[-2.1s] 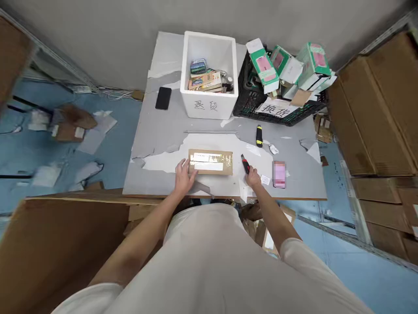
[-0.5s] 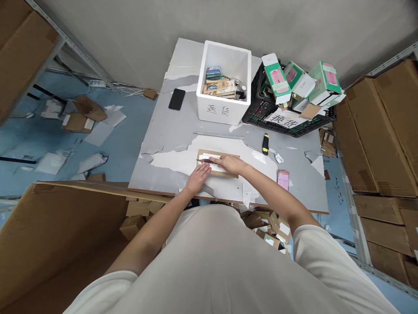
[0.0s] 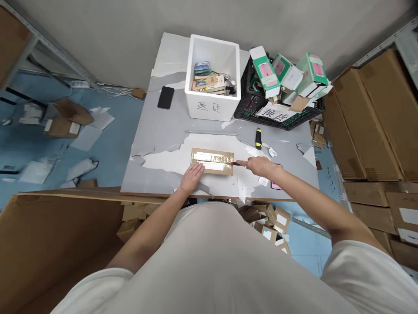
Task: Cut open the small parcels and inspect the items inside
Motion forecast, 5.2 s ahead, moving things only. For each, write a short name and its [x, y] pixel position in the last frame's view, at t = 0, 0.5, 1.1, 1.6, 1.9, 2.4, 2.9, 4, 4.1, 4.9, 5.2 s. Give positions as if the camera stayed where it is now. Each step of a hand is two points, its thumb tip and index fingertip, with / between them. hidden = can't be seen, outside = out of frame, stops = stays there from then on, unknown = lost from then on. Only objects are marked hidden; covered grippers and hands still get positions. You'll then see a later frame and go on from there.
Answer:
red and black utility knife: [241, 163] [263, 168] [265, 173] [264, 169] [263, 177] [264, 172] [250, 171] [243, 176] [242, 179] [247, 163] [253, 176]
left hand: [197, 175]/[205, 168] [201, 174]/[206, 168] [211, 177]/[212, 152] stops
right hand: [248, 167]/[236, 162] [258, 175]/[253, 164] [248, 179]/[246, 170] [249, 178]/[244, 168] [249, 188]/[243, 179] [253, 181]/[251, 172] [239, 173]/[238, 173] [239, 183]/[237, 182] [237, 186]/[235, 185] [242, 166]/[241, 165] [244, 181]/[244, 171]

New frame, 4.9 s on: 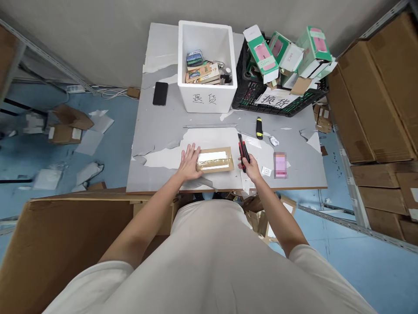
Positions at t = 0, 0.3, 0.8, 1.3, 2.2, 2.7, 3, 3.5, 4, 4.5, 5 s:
red and black utility knife: [244, 153] [252, 166] [252, 162] [250, 165] [250, 161] [245, 165] [238, 171] stops
left hand: [202, 172]/[200, 148] [210, 177]/[204, 149] [208, 174]/[204, 149] [207, 174]/[204, 149] [207, 168]/[206, 156] [205, 182]/[208, 169] [205, 182]/[208, 169] [204, 180]/[206, 166] [196, 176]/[198, 158] [196, 173]/[197, 157] [197, 172]/[198, 157]
right hand: [242, 157]/[242, 156] [246, 172]/[245, 162] [247, 172]/[244, 161] [250, 178]/[245, 169] [248, 171]/[250, 163] [228, 161]/[228, 149] [218, 157]/[215, 151] [220, 141]/[220, 139] [214, 174]/[215, 167] [225, 178]/[219, 170] [228, 175]/[224, 176]

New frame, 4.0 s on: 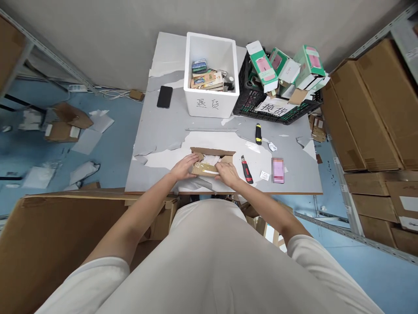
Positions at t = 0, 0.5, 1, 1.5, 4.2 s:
left hand: [198, 177]/[200, 159] [198, 174]/[199, 159] [199, 174]/[200, 159] [195, 171]/[202, 155] [208, 161]/[212, 156]
right hand: [215, 176]/[217, 169] [226, 181]/[220, 172] [229, 177]/[225, 178] [230, 181]/[230, 179] [220, 171]/[223, 170]

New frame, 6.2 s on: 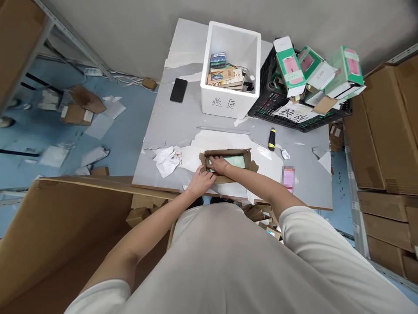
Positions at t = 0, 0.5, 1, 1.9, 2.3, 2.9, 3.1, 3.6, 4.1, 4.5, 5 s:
small brown cardboard parcel: [227, 164] [216, 149] [231, 138] [226, 142] stops
green and white product box: [231, 162] [237, 137] [237, 169] [224, 173] [228, 172] [229, 172] [230, 170] [227, 169] [227, 169] [227, 166] [226, 179]
light green bottle: hidden hidden hidden hidden hidden hidden hidden [229, 172] [227, 172] [229, 176] [260, 175]
left hand: [210, 178]/[212, 180] [204, 157]/[208, 160] [213, 155]/[214, 140] [227, 185]/[223, 158] [226, 185]/[224, 160] [223, 184]/[234, 170] [224, 183]/[237, 169] [224, 180]/[222, 167] [227, 181]/[228, 165] [229, 182]/[226, 164] [243, 202]/[221, 163]
right hand: [213, 169]/[208, 166] [245, 147]/[246, 127] [241, 181]/[242, 167] [227, 185]/[222, 167] [236, 159]/[236, 155] [236, 178]/[231, 178] [238, 176]/[236, 178] [238, 185]/[237, 178] [225, 179]/[231, 171] [235, 181]/[240, 170] [296, 153]/[295, 140]

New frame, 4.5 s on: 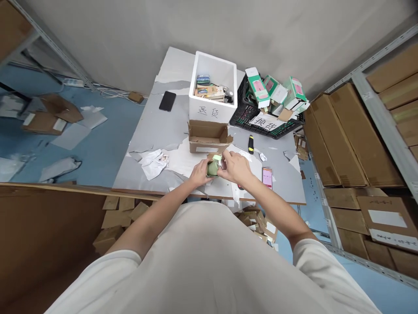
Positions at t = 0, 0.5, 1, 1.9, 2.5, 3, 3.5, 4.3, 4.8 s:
green and white product box: [213, 166] [212, 172] [213, 148] [213, 148] [213, 148] [213, 148] [213, 148] [213, 160] [214, 161]
light green bottle: [215, 165] [237, 145] [232, 158] [232, 150] [231, 148] [230, 148] [230, 152] [232, 147] [222, 161]
left hand: [215, 177]/[212, 160] [227, 180]/[208, 149] [214, 173]/[230, 174] [218, 172]/[217, 165] [214, 167]/[220, 164] [222, 173]/[212, 163] [205, 161]/[222, 170] [218, 171]/[208, 149] [219, 174]/[210, 152]
right hand: [220, 168]/[224, 159] [257, 123]/[257, 118] [253, 133]/[248, 131] [248, 131]/[250, 126] [251, 128]/[246, 121] [246, 128]/[244, 125] [252, 134]/[249, 127] [242, 143]/[248, 136] [218, 167]/[221, 151]

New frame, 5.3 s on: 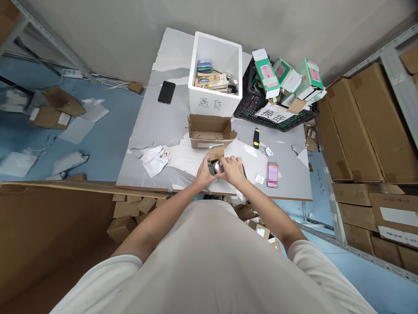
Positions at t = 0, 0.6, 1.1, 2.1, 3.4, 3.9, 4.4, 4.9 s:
green and white product box: [216, 164] [217, 166] [215, 167] [214, 168] [326, 69] [311, 94] hidden hidden
left hand: [222, 177]/[211, 155] [220, 178]/[215, 168] [218, 178]/[210, 159] [211, 170]/[209, 154] unknown
right hand: [215, 174]/[220, 164] [221, 179]/[220, 170] [219, 170]/[215, 160] [218, 177]/[214, 166] [322, 69]/[337, 66] unknown

